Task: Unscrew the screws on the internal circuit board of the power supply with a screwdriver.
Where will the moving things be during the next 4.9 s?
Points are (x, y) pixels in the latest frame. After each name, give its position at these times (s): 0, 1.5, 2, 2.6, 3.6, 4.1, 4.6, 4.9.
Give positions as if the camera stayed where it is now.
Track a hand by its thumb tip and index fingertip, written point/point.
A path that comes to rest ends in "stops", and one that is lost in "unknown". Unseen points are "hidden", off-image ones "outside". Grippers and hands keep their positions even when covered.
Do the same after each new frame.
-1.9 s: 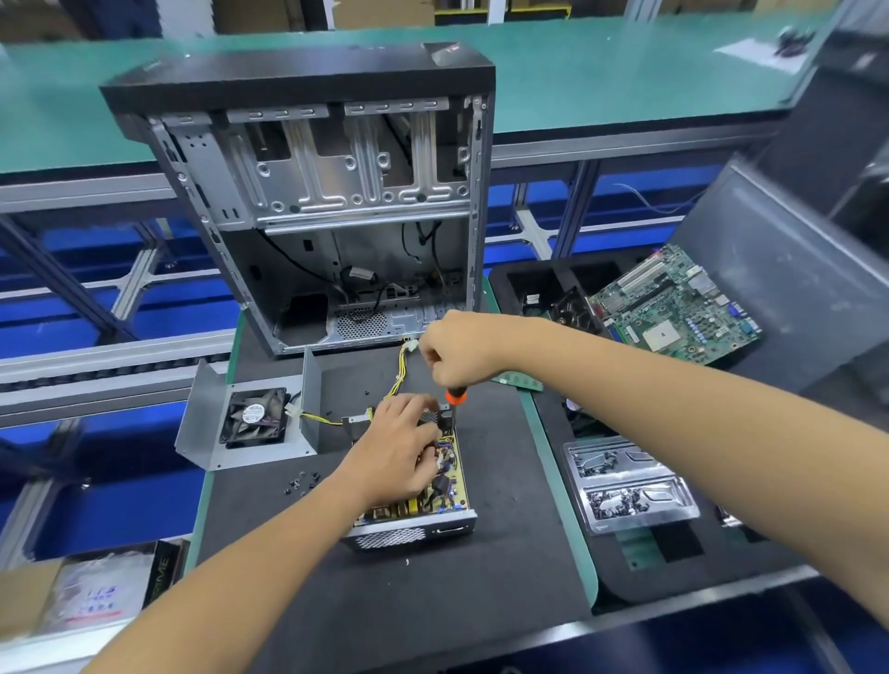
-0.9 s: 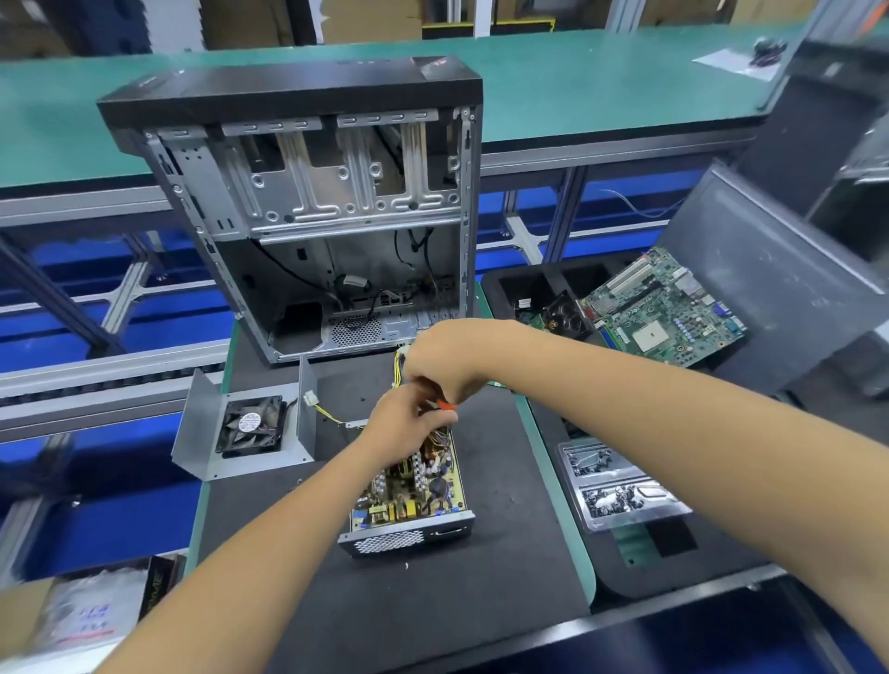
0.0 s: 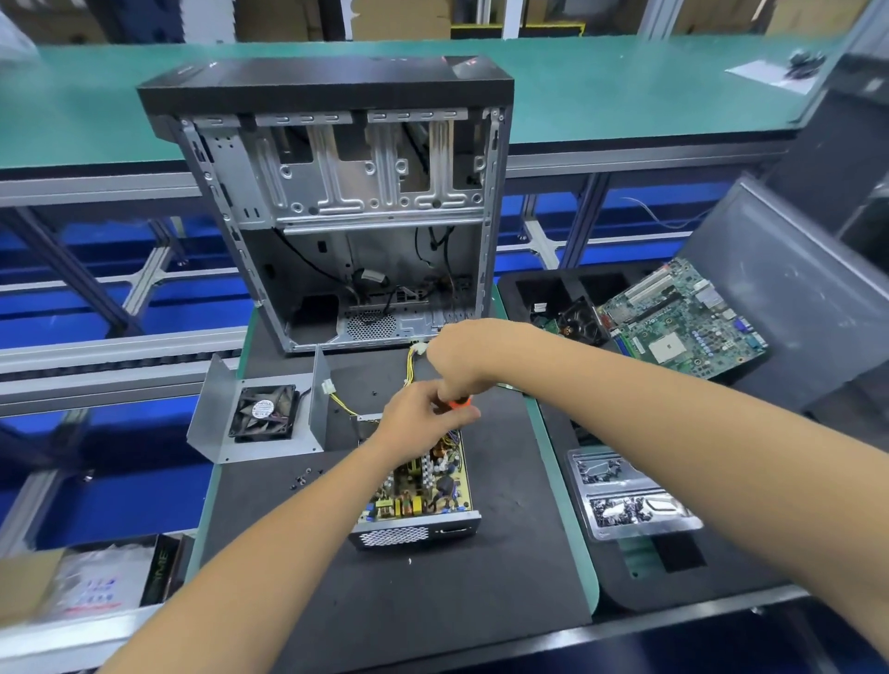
left hand: (478, 408)/(465, 407) (460, 409)/(457, 404) (452, 404)/(465, 394) (449, 396)/(459, 401) (454, 406)/(469, 398) (454, 408)/(461, 403) (467, 410)/(467, 403) (462, 408)/(468, 401)
right hand: (447, 380)/(467, 377) (435, 387)/(454, 376) (459, 382)/(460, 380) (424, 389)/(441, 371) (426, 379)/(472, 389) (463, 398)/(445, 387) (454, 385)/(462, 375) (462, 393)/(442, 369)

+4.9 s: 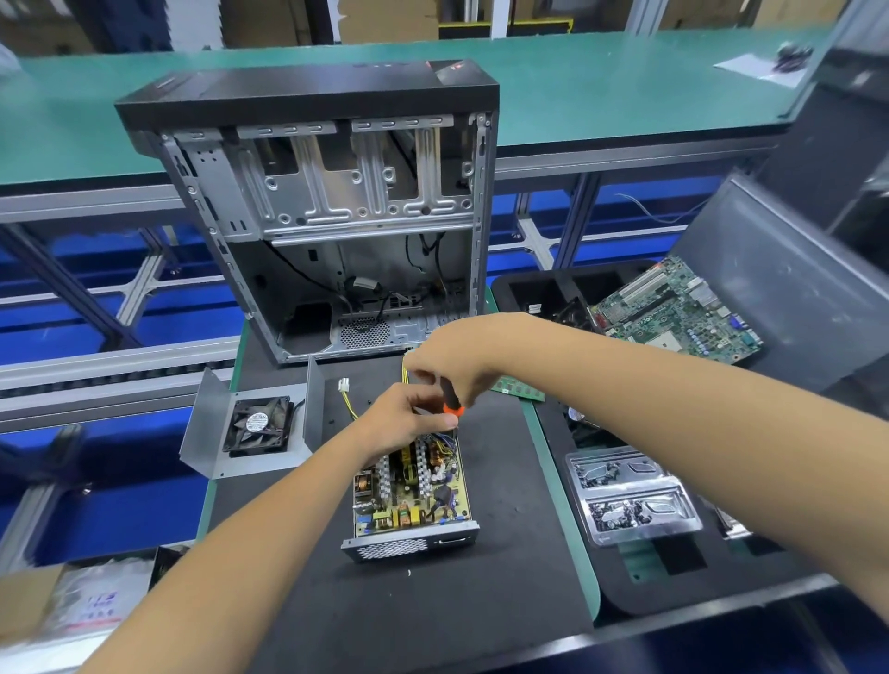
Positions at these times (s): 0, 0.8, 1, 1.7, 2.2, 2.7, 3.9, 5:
left hand: (457, 417)/(462, 409) (462, 421)/(457, 414) (463, 419)/(457, 412) (452, 412)/(459, 407) (447, 424)/(452, 411) (457, 417)/(462, 402) (454, 410)/(461, 405) (437, 464)/(428, 460)
right hand: (456, 402)/(435, 378) (447, 403)/(432, 381) (419, 372)/(457, 377) (422, 396)/(441, 371) (448, 399)/(437, 390) (422, 370)/(445, 371) (454, 395)/(443, 390) (472, 388)/(471, 381)

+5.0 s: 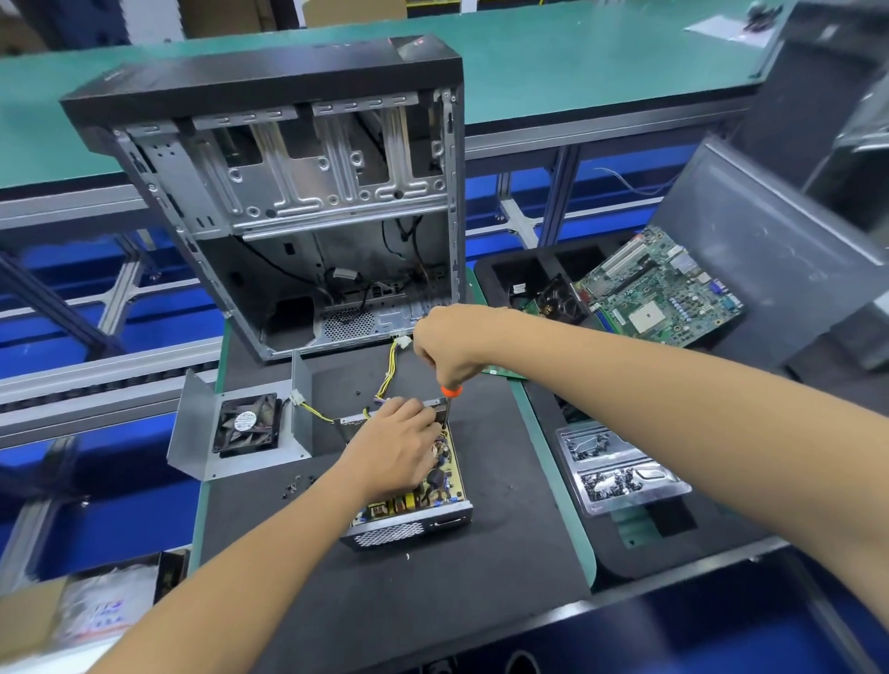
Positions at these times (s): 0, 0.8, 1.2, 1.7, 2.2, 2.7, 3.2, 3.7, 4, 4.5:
orange and black screwdriver: (450, 389) (453, 391) (463, 387) (469, 389) (473, 389) (477, 395) (466, 395) (472, 388) (477, 386) (476, 357)
open power supply with circuit board and wires: (413, 485) (414, 487) (419, 488) (420, 488) (395, 466) stops
left hand: (427, 447)/(418, 445) (423, 450)/(413, 446) (423, 448)/(416, 443) (437, 443)/(433, 435) (443, 433)/(445, 431) (446, 428)/(447, 435) (441, 428)/(456, 437) (444, 426)/(455, 426) (446, 432)/(459, 428) (458, 424)/(471, 419)
right hand: (456, 370)/(455, 363) (437, 363)/(460, 367) (457, 357)/(472, 359) (462, 363)/(477, 361) (467, 367)/(486, 363) (474, 367)/(491, 368) (457, 367)/(469, 366) (463, 363)/(482, 361) (470, 362)/(489, 363) (495, 349)/(506, 361)

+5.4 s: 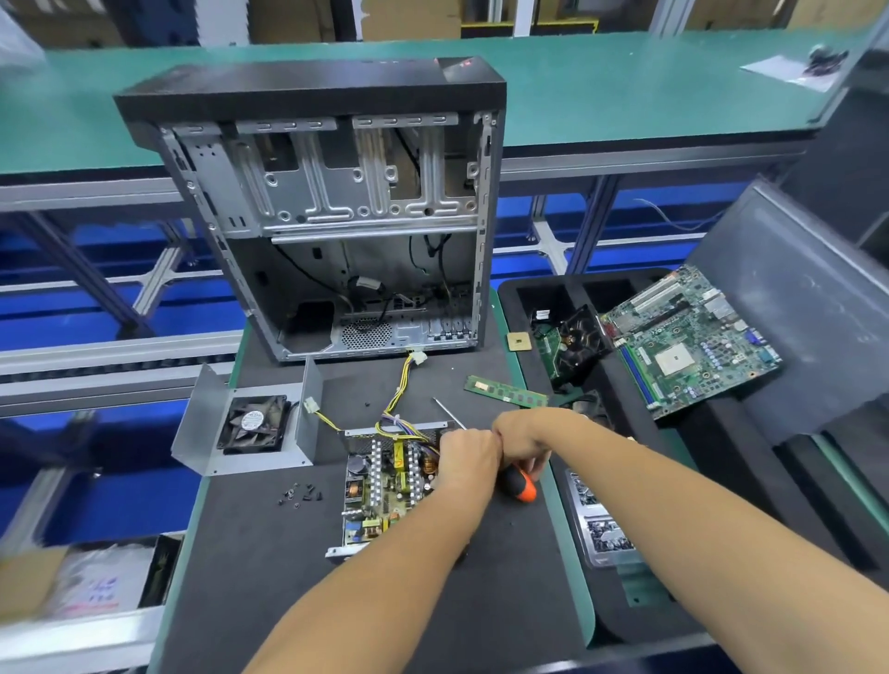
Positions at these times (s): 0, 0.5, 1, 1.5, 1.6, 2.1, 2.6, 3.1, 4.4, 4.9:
open power supply with circuit board and wires: (393, 486) (392, 489) (409, 505) (401, 500) stops
left hand: (481, 439)/(485, 444) (476, 441)/(479, 443) (437, 440)/(434, 436) (415, 444)/(433, 417) (414, 442)/(425, 418) (411, 442)/(414, 432) stops
right hand: (502, 467)/(510, 468) (494, 475)/(503, 472) (458, 443)/(470, 446) (458, 443)/(467, 442) (457, 444)/(467, 443) (457, 439)/(466, 443) (455, 444)/(465, 450) (461, 448)/(463, 453) (458, 459)/(464, 457) (465, 465)/(471, 462)

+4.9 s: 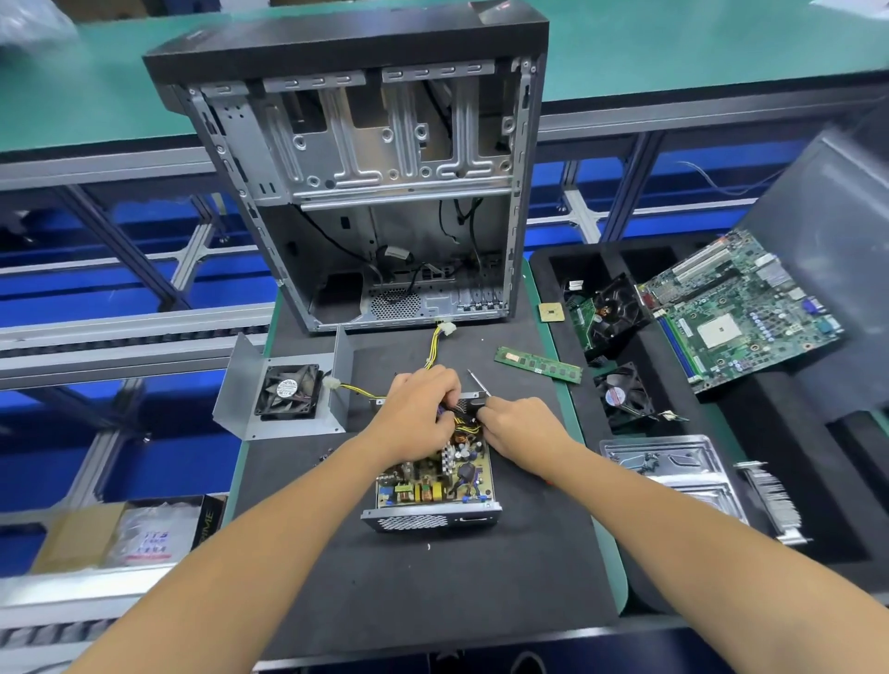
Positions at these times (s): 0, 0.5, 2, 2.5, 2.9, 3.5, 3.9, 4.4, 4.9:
orange and black screwdriver: (479, 384) (488, 385) (484, 404) (487, 403) (496, 395) stops
left hand: (443, 411)/(448, 401) (441, 409)/(446, 402) (468, 409)/(477, 404) (463, 423)/(465, 416) (469, 420)/(456, 425) (462, 421)/(477, 425) stops
right hand: (496, 435)/(502, 432) (489, 435)/(495, 416) (480, 376)/(501, 368) (466, 378)/(495, 356) (480, 369)/(506, 348) (475, 365)/(499, 348) (477, 365)/(500, 347) (481, 362)/(498, 346) (486, 360)/(501, 344)

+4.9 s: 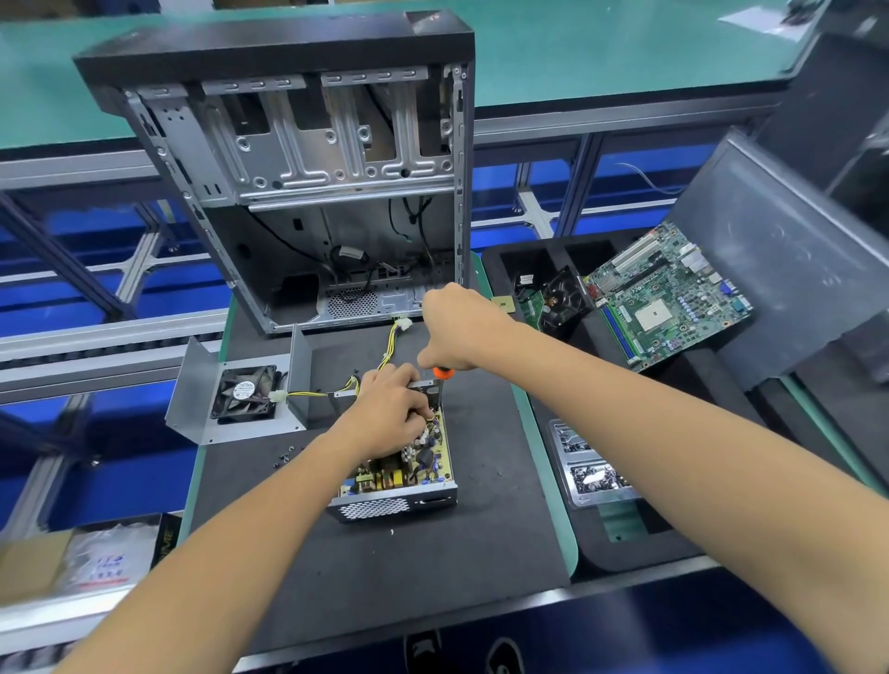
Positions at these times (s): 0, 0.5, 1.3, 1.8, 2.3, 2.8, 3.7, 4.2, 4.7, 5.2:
right hand: (435, 347)/(446, 330) (432, 348)/(447, 330) (444, 331)/(451, 325) (441, 335)/(455, 326) (441, 335)/(452, 328) (439, 346)/(446, 331) (443, 355)/(429, 342) (421, 325)/(442, 331) (397, 329)/(436, 334) (416, 339)/(449, 336)

